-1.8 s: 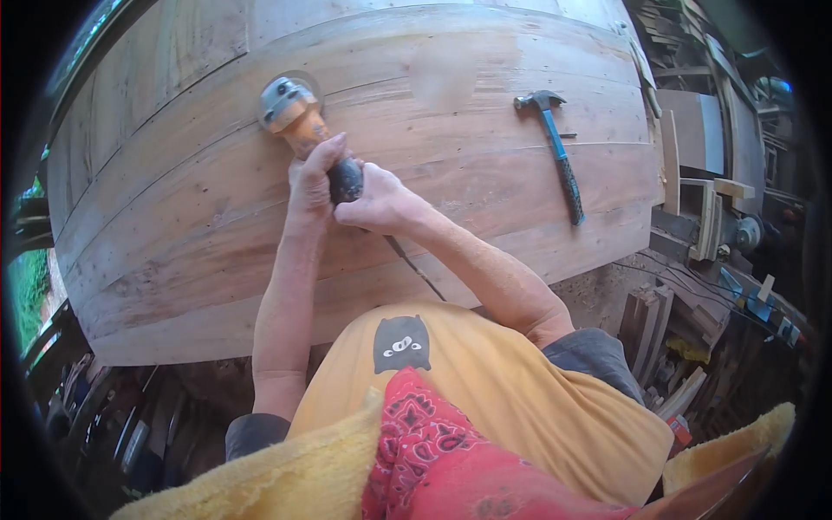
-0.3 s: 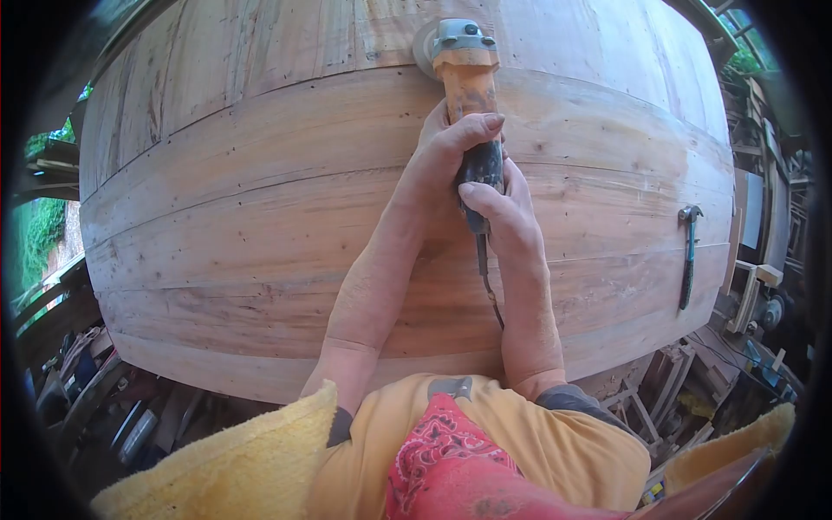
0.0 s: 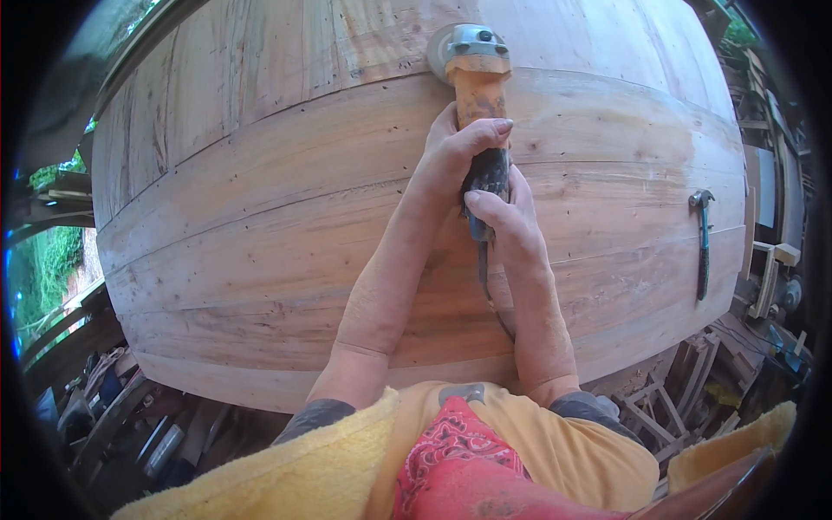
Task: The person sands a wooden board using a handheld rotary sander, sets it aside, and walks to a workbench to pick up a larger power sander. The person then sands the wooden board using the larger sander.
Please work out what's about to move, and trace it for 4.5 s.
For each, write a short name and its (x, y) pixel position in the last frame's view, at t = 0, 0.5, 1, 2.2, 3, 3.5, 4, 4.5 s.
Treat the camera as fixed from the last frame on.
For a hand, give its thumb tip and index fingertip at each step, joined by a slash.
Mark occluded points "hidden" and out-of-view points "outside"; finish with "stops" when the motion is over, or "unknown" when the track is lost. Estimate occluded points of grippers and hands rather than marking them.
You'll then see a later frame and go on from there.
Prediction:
small orange and black rotary sander: (481, 120) (479, 114) (442, 114) (410, 137) (475, 138) (471, 127) (470, 133) (471, 138)
left hand: (501, 121)/(498, 121) (503, 121)/(498, 119) (469, 115)/(465, 110) (438, 136)/(432, 138) (504, 147)/(491, 151) (490, 130)/(484, 140) (498, 133)/(490, 133) (498, 142)/(491, 139)
right hand: (472, 195)/(472, 161) (481, 195)/(470, 164) (433, 188)/(437, 174) (410, 223)/(413, 203) (463, 229)/(464, 211) (443, 216)/(452, 201) (451, 217)/(458, 196) (446, 218)/(451, 199)

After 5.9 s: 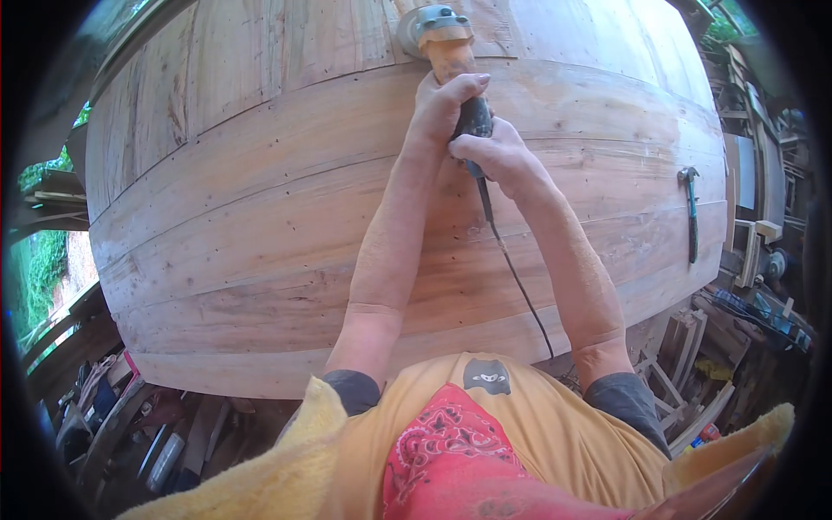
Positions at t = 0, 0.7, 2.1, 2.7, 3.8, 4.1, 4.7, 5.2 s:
small orange and black rotary sander: (458, 78) (517, 86) (470, 82) (442, 81) (535, 74) (539, 43) (485, 36) (494, 66)
left hand: (483, 78)/(477, 79) (543, 87)/(534, 91) (495, 78)/(486, 82) (464, 76)/(456, 79) (555, 77)/(547, 81) (561, 44)/(551, 49) (508, 30)/(502, 36) (514, 64)/(505, 71)
right hand: (454, 140)/(457, 134) (516, 146)/(513, 138) (471, 147)/(469, 133) (442, 145)/(443, 137) (534, 130)/(528, 130) (534, 91)/(529, 95) (489, 86)/(486, 87) (494, 124)/(491, 118)

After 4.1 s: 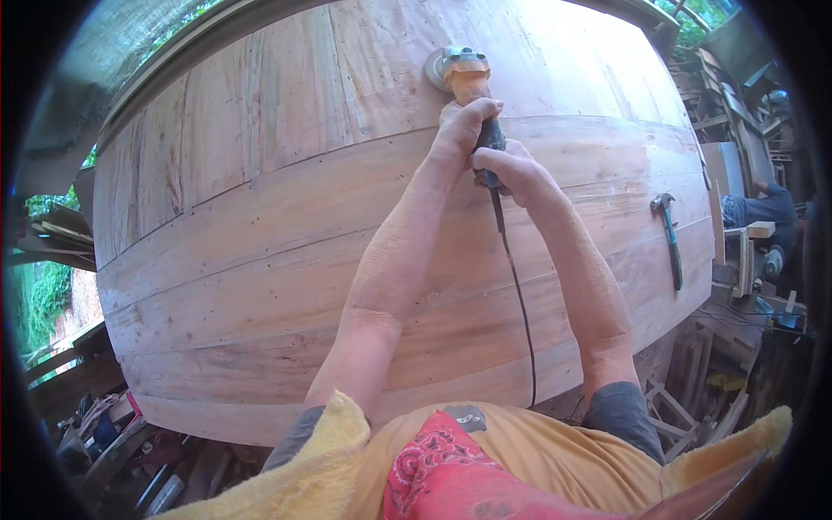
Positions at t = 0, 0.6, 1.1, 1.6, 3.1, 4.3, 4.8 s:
small orange and black rotary sander: (478, 107) (425, 109) (432, 140) (486, 156) (452, 178) (491, 129) (503, 152)
left hand: (500, 103)/(493, 109) (446, 99)/(445, 105) (452, 135)/(446, 142) (507, 155)/(499, 158) (476, 177)/(470, 184) (511, 127)/(505, 132) (526, 155)/(518, 158)
right hand: (474, 158)/(474, 160) (430, 160)/(432, 159) (434, 198)/(436, 191) (486, 215)/(485, 210) (459, 244)/(458, 233) (493, 185)/(492, 183) (508, 215)/(507, 209)

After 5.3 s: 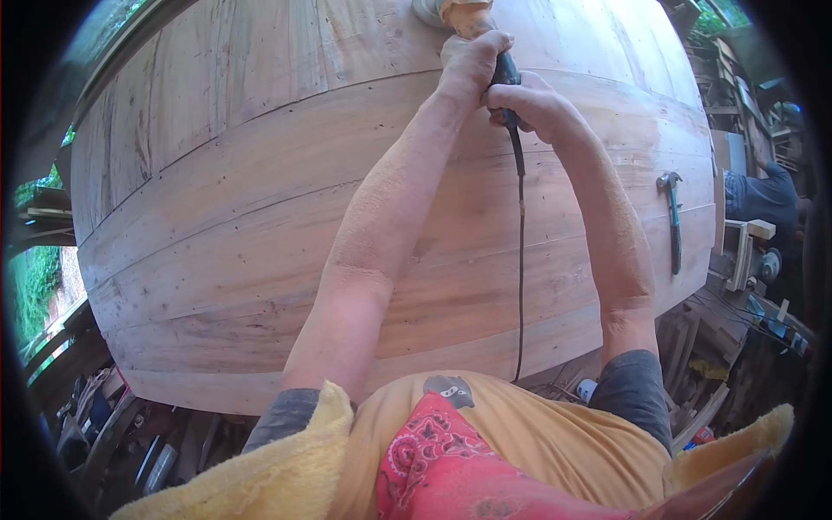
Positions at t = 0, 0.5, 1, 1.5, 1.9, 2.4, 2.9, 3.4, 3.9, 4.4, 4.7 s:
small orange and black rotary sander: (485, 39) (422, 93) (338, 108) (492, 173) (508, 289) (582, 357) (664, 273) (691, 268) (661, 222) (669, 207) (679, 195)
claw hammer with blue and black handle: (675, 220) (675, 220) (675, 220) (675, 220) (675, 220) (675, 220) (675, 220) (675, 220) (670, 212) (697, 212) (697, 214)
left hand: (508, 37)/(498, 46) (448, 86)/(440, 90) (363, 96)/(359, 102) (511, 159)/(508, 162) (533, 277)/(535, 261) (601, 348)/(595, 331) (669, 278)/(660, 261) (695, 282)/(684, 267) (666, 241)/(646, 226) (672, 226)/(654, 205) (682, 215)/(666, 191)
right hand: (487, 97)/(491, 101) (432, 163)/(434, 155) (358, 173)/(364, 166) (501, 259)/(494, 230) (499, 379)/(505, 339) (527, 426)/(553, 378) (625, 334)/(635, 305) (654, 330)/(650, 304) (673, 238)/(681, 232) (696, 235)/(701, 235) (692, 241)/(699, 241)

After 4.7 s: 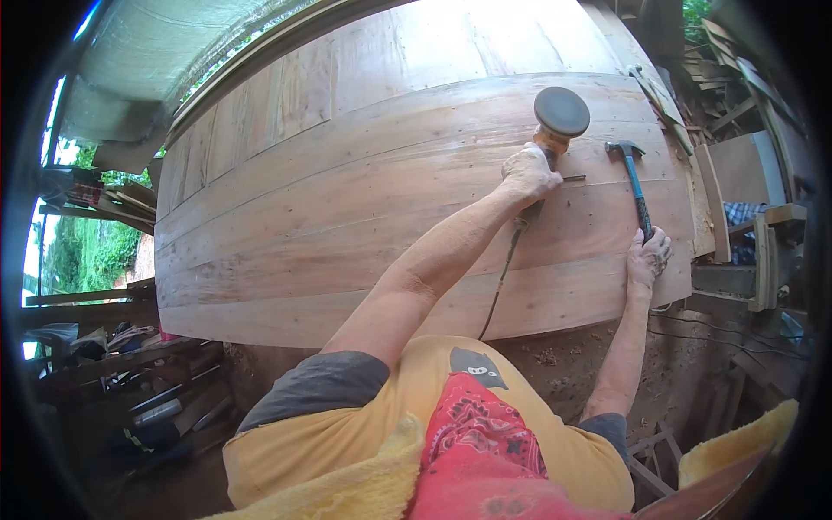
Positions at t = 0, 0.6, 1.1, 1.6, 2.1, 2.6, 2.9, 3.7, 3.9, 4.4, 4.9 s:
left hand: (554, 177)/(531, 158) (559, 187)/(531, 172) (374, 189)/(358, 163) (287, 200)/(268, 184) (287, 201)/(265, 188) (292, 194)/(272, 181) (298, 190)/(280, 174) (364, 319)/(372, 300) (383, 447)/(402, 455) (452, 506)/(471, 509) outside
right hand: (639, 229)/(654, 228) (591, 219)/(621, 216) (531, 207)/(562, 195) (545, 208)/(585, 204) (545, 217)/(580, 223) (539, 311)/(578, 317) (466, 401)/(489, 413) (360, 426)/(359, 427) (367, 434)/(366, 432) (390, 452)/(388, 446) (421, 487)/(420, 484)

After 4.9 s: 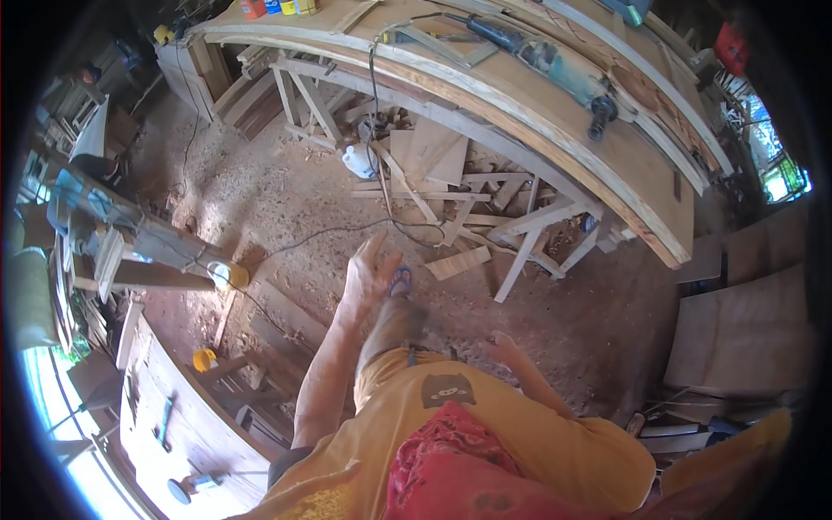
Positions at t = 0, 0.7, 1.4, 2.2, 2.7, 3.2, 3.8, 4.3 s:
metal L-shaped try square: (455, 56) (455, 56) (459, 59) (456, 69) (529, 48) (556, 69) (583, 94) (446, 52)
dark-handled chisel: (451, 36) (451, 36) (451, 36) (451, 36) (456, 26) (445, 39) (427, 61) (364, 16)
left hand: (398, 258)/(384, 235) (406, 24)/(397, 7) (432, 52)/(441, 40) (458, 63)/(469, 52) (452, 36)/(459, 16) (431, 45)/(429, 40) (431, 55)/(430, 62) (358, 29)/(351, 22)
right hand: (477, 347)/(483, 340) (467, 243)/(479, 245) (500, 247)/(513, 248) (461, 91)/(483, 68) (505, 79)/(537, 71) (664, 199)/(653, 212) (571, 111)/(573, 108) (413, 78)/(435, 64)

